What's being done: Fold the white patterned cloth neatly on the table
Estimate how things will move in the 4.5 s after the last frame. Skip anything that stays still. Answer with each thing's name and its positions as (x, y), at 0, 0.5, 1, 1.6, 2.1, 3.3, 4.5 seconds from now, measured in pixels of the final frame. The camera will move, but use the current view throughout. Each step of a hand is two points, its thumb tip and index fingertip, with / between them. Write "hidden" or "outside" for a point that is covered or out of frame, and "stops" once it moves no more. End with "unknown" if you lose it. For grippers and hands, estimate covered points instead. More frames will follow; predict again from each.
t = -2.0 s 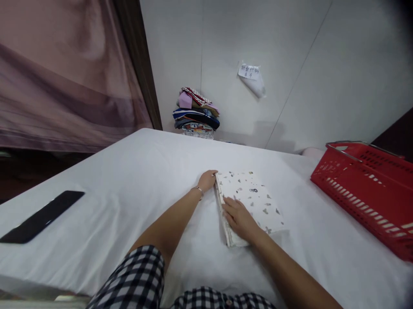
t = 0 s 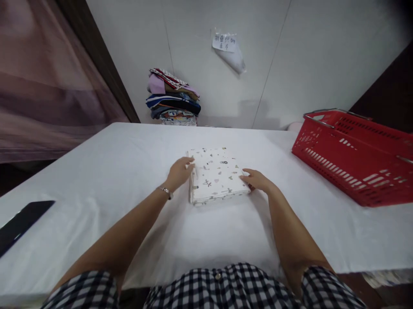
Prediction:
left hand: (193, 164)/(194, 161) (214, 197)/(216, 192) (214, 196)/(215, 191) (215, 198)/(215, 193) (215, 200)/(217, 193) (213, 202)/(213, 197) (210, 197)/(211, 201)
right hand: (240, 176)/(242, 170) (248, 196)/(246, 180) (246, 193)/(243, 181) (248, 192)/(243, 182) (250, 189)/(244, 181) (245, 192)/(240, 185) (238, 194)/(235, 194)

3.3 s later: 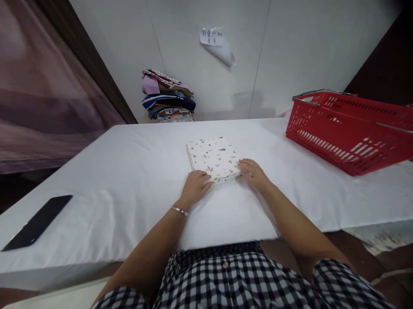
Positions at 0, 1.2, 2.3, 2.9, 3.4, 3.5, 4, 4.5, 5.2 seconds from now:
left hand: (213, 183)/(212, 179) (210, 178)/(211, 182) (213, 184)/(212, 182) (206, 186)/(206, 180) (203, 186)/(204, 184) (203, 186)/(203, 184) (196, 182)/(195, 189) stops
right hand: (242, 172)/(236, 166) (235, 173)/(232, 175) (229, 178)/(226, 175) (224, 179)/(221, 178) (214, 183)/(211, 183) (214, 183)/(210, 183) (205, 187)/(201, 185) (202, 186)/(200, 184) (200, 187)/(198, 185)

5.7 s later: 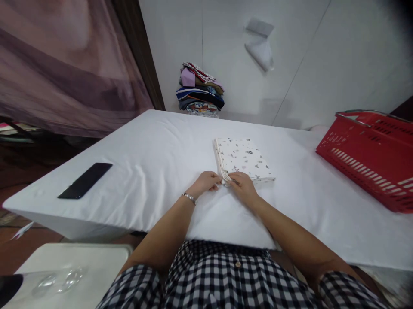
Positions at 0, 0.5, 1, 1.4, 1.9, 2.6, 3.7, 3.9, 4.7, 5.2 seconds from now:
right hand: (228, 180)/(226, 179) (226, 183)/(225, 177) (231, 177)/(231, 178) (231, 177)/(230, 176) (232, 177)/(231, 178) (234, 178)/(230, 178) (266, 166)/(269, 165) (263, 166)/(266, 166) (265, 168)/(268, 164) (237, 179)/(233, 171)

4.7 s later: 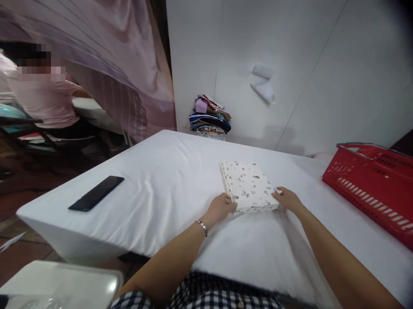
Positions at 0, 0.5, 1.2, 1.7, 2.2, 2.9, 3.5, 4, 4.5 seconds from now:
left hand: (236, 204)/(231, 201) (233, 198)/(229, 196) (231, 169)/(229, 164) (230, 173)/(225, 166) (233, 186)/(229, 176) (231, 186)/(228, 176) (236, 184)/(232, 176) (238, 174)/(232, 166) (237, 173)/(230, 166)
right hand: (272, 193)/(275, 189) (244, 203)/(240, 194) (244, 203)/(239, 193) (258, 193)/(254, 185) (269, 191)/(271, 186) (271, 195)/(271, 188) (255, 195)/(255, 187) (255, 187)/(254, 179) (247, 173)/(248, 167)

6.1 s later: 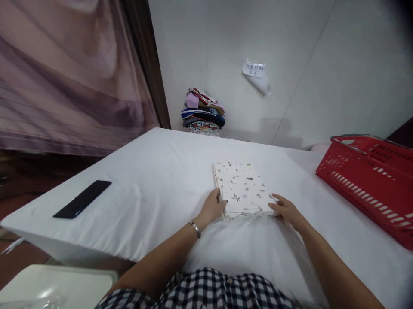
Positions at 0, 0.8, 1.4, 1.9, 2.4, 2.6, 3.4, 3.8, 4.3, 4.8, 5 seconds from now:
left hand: (224, 202)/(224, 192) (217, 186)/(219, 186) (217, 182)/(218, 187) (218, 184)/(218, 187) (218, 184)/(218, 187) (217, 185)/(218, 187) (218, 185)/(218, 188) (217, 184)/(218, 187) (218, 184)/(217, 187) (220, 186)/(218, 185) (221, 187)/(218, 186)
right hand: (270, 202)/(270, 194) (220, 184)/(222, 186) (220, 185)/(219, 188) (219, 170)/(220, 174) (216, 170)/(218, 175) (215, 167)/(218, 171) (216, 166)/(214, 168) (220, 183)/(214, 180) (260, 193)/(260, 185) (263, 199)/(266, 192) (264, 199)/(268, 192)

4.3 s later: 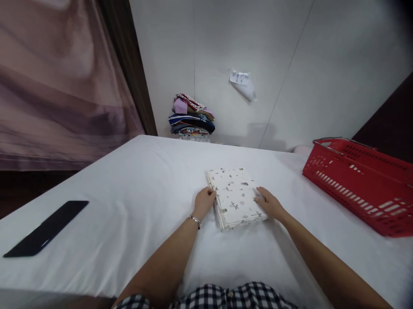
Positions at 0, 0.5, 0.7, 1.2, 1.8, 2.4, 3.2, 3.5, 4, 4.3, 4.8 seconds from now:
white patterned cloth: (234, 196) (236, 196) (236, 196) (238, 198) (236, 197) (240, 199) (239, 198) (240, 199) (244, 200) (246, 205) (249, 208)
left hand: (214, 192)/(214, 196) (218, 194)/(215, 193) (218, 195)/(214, 194) (215, 200)/(216, 194) (219, 194)/(214, 186) (221, 196)/(216, 187) (220, 198)/(215, 187) (217, 196)/(208, 186) (217, 198)/(213, 188) (225, 199)/(216, 191) (229, 199)/(217, 193)
right hand: (257, 197)/(256, 189) (261, 203)/(262, 195) (261, 203)/(264, 195) (262, 205)/(264, 195) (256, 197)/(260, 188) (252, 193)/(251, 182) (231, 191)/(229, 182) (258, 190)/(261, 184) (261, 198)/(256, 204) (266, 208)/(261, 206) (269, 205)/(261, 206)

